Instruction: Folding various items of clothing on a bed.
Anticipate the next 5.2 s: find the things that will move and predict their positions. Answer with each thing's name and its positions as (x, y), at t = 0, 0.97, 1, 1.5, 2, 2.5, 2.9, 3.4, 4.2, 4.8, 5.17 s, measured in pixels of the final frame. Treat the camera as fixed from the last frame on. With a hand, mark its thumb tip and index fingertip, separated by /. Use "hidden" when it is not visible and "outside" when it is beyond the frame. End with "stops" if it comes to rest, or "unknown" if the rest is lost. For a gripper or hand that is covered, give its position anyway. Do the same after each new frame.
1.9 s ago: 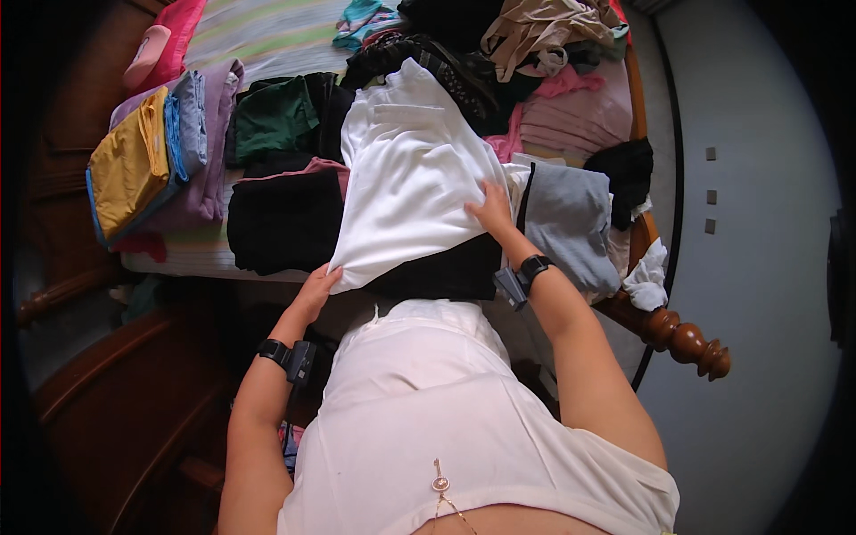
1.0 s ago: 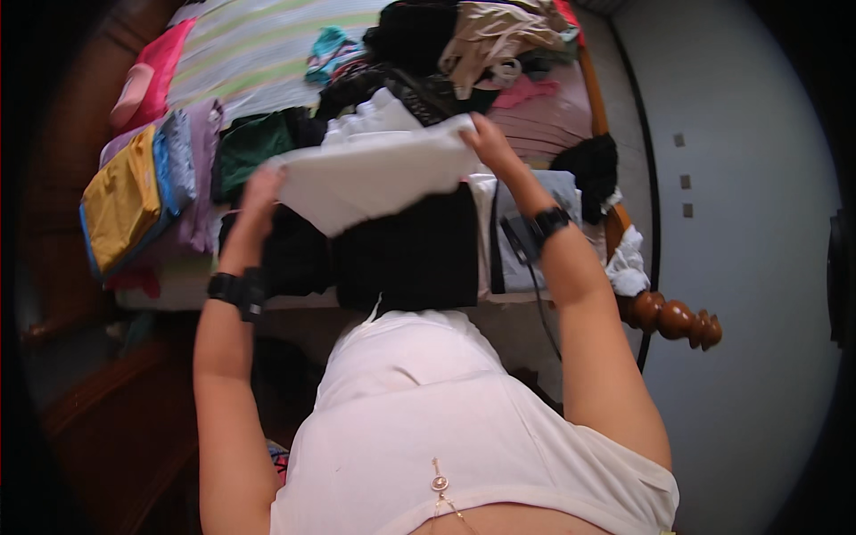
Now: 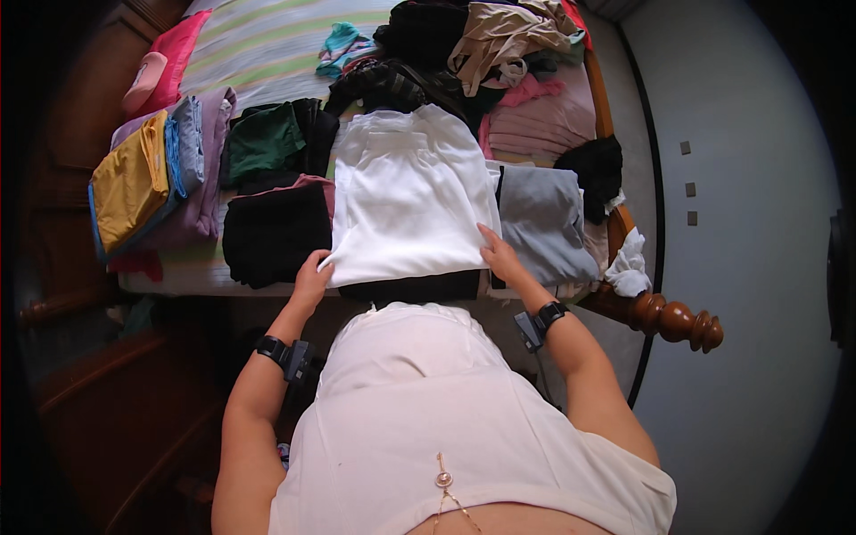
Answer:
white trousers: (411, 201) (406, 171) (404, 183) (412, 205) (417, 238) (418, 246) (412, 221) (412, 207) (410, 202) (439, 219) (564, 229)
left hand: (332, 265)/(332, 255) (326, 227)/(325, 227) (333, 242)/(330, 241) (329, 269)/(332, 266) (336, 329)/(337, 319) (343, 339)/(342, 331) (320, 226)/(319, 226) (372, 260)/(383, 225) (355, 240)/(371, 218) (355, 168)/(369, 167) (513, 130)/(527, 137)
right hand: (482, 248)/(481, 226) (500, 218)/(488, 200) (500, 225)/(487, 211) (508, 231)/(496, 224) (507, 295)/(494, 289) (508, 306)/(498, 302) (500, 204)/(494, 199) (459, 238)/(443, 213) (475, 211)/(462, 205) (514, 237)/(500, 230) (620, 282)/(608, 275)

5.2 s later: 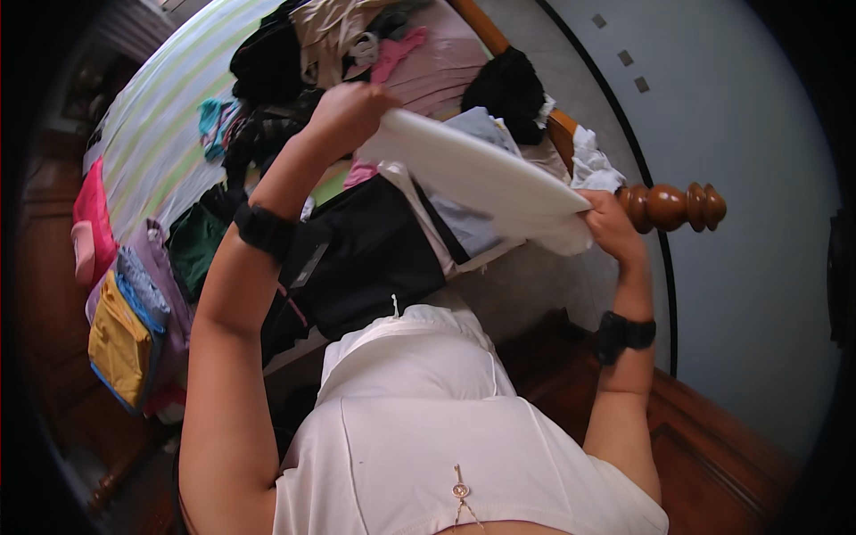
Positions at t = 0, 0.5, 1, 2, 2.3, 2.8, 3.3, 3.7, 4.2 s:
dark green garment: (335, 129) (335, 129) (335, 129) (335, 129) (335, 129) (333, 135) (307, 167) (306, 187) (318, 223)
left hand: (370, 116)/(391, 111) (410, 156)/(432, 131) (450, 207)/(469, 164) (426, 212)/(433, 171) (350, 186)/(331, 170) (319, 148)/(311, 158) (331, 211)/(339, 218) (340, 265)/(349, 260) (339, 284)/(347, 277)
right hand: (572, 206)/(556, 204) (492, 255)/(481, 241) (481, 198)/(487, 169) (503, 233)/(508, 203) (475, 223)/(480, 186) (459, 226)/(465, 183) (462, 225)/(468, 182) (423, 214)/(425, 187) (337, 222)/(329, 217)

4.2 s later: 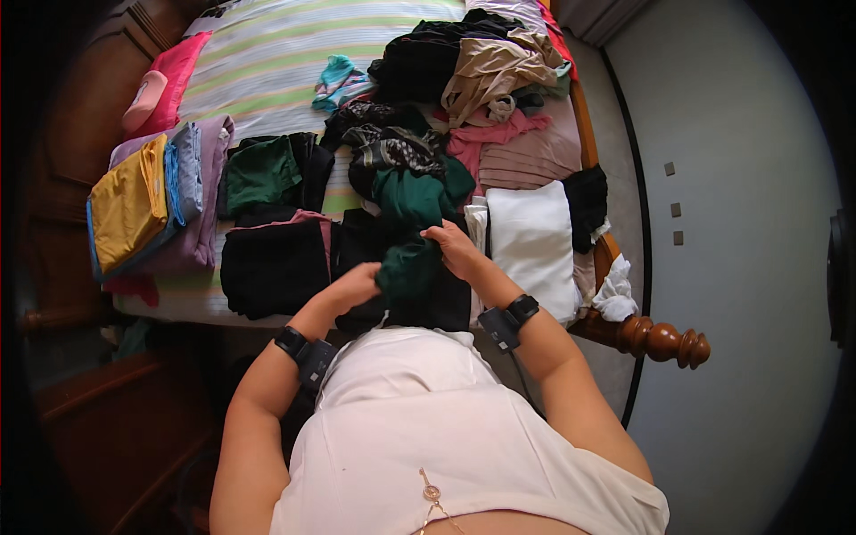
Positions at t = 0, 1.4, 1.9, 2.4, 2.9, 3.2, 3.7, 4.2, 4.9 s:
dark green garment: (415, 225) (406, 257) (426, 213) (495, 105) (447, 152) stops
black padded bra: (362, 177) (362, 177) (362, 177) (361, 203) (320, 172) (256, 159) (256, 196) (253, 265) (253, 265)
left hand: (394, 284)/(403, 282) (400, 285)/(404, 280) (367, 212)/(374, 221) (357, 224)/(354, 193) (310, 170)/(301, 168) (237, 161)/(235, 156) (231, 194)/(238, 188) (227, 266)/(225, 267) (287, 255)/(277, 230)
right hand: (424, 233)/(418, 225) (424, 222)/(424, 222) (459, 196)/(448, 169) (523, 121)/(528, 94) (474, 218)/(473, 213) (448, 217)/(446, 213) (434, 226)/(433, 223) (397, 223)/(394, 221) (424, 239)/(421, 236)

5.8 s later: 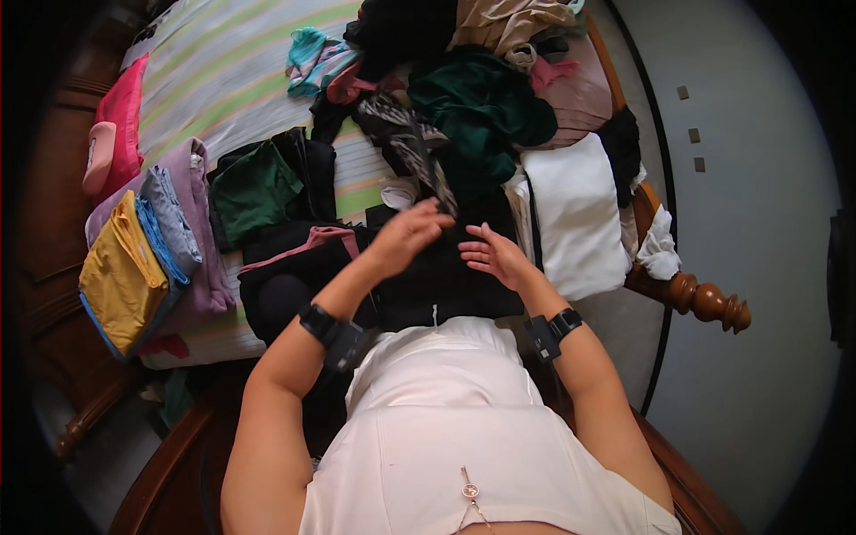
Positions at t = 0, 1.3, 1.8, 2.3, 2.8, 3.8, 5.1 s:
dark floral scarf: (405, 144) (428, 231) (429, 228) (492, 119) (474, 216) (442, 221) (410, 212)
left hand: (436, 231)/(448, 223) (408, 211)/(429, 211) (307, 240)/(311, 237) (451, 228)/(427, 185) (455, 206)/(486, 198) (407, 208)/(436, 206) (308, 201)/(323, 201)
right hand: (479, 230)/(467, 232) (456, 224)/(444, 221) (584, 140)/(560, 131) (687, 114)/(629, 86) (518, 161)/(493, 175) (493, 181)/(473, 173) (509, 187)/(496, 178)

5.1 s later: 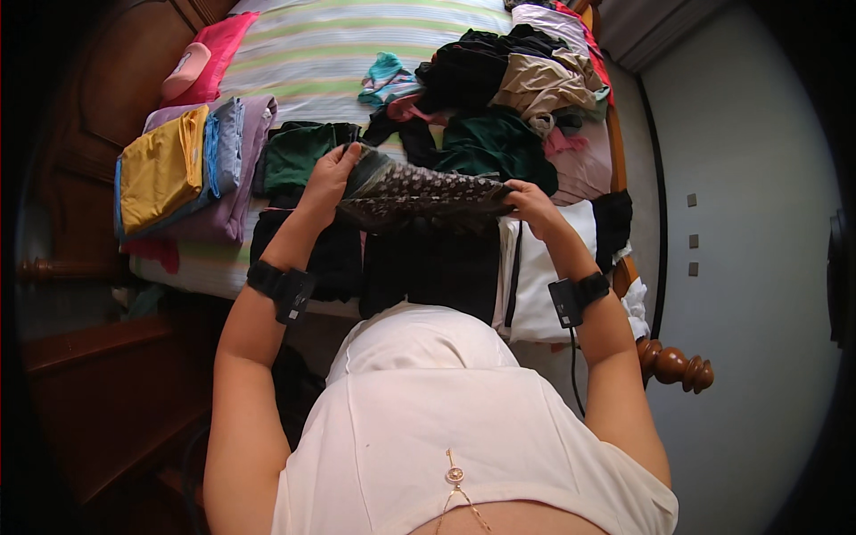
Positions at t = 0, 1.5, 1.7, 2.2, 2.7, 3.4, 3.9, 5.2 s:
dark floral scarf: (421, 195) outside (416, 59) (413, 196) (415, 176) (419, 62) (435, 95) (441, 234)
left hand: (360, 147)/(368, 155) outside (269, 52)/(285, 39) (345, 230)/(350, 231) (303, 150)/(309, 142) outside outside (374, 244)/(377, 248)
right hand: (501, 204)/(493, 196) outside (522, 43)/(519, 36) (485, 237)/(485, 233) (512, 183)/(511, 165) outside (638, 5)/outside (519, 248)/(508, 230)

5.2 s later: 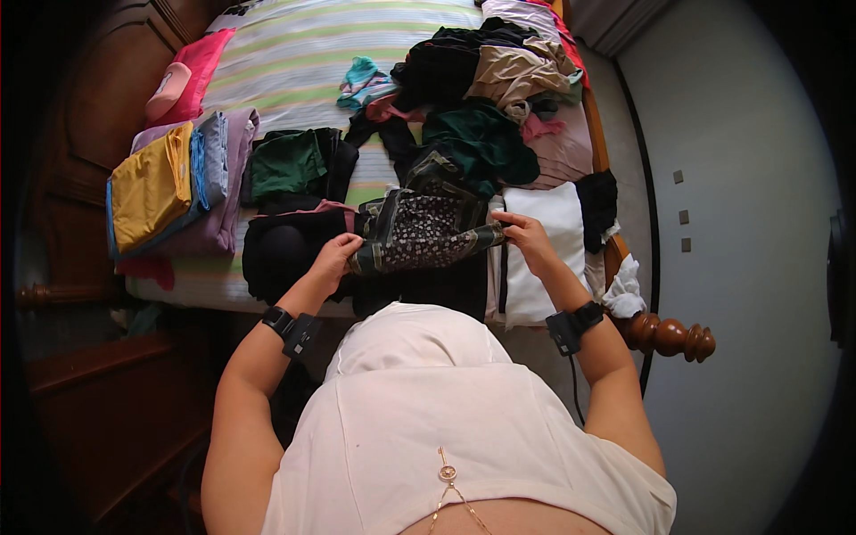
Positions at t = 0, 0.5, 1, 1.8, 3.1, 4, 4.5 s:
dark floral scarf: (425, 225) (419, 191) (404, 67) (421, 243) (414, 220) stops
left hand: (361, 240)/(364, 245) (332, 146)/(336, 147) outside (368, 293)/(369, 293) (380, 287)/(385, 269) (377, 275)/(382, 269) (383, 274)/(389, 268)
right hand: (504, 231)/(492, 215) (515, 167)/(509, 151) outside (540, 301)/(533, 301) (477, 277)/(468, 248) (486, 261)/(476, 250) (466, 257)/(455, 245)

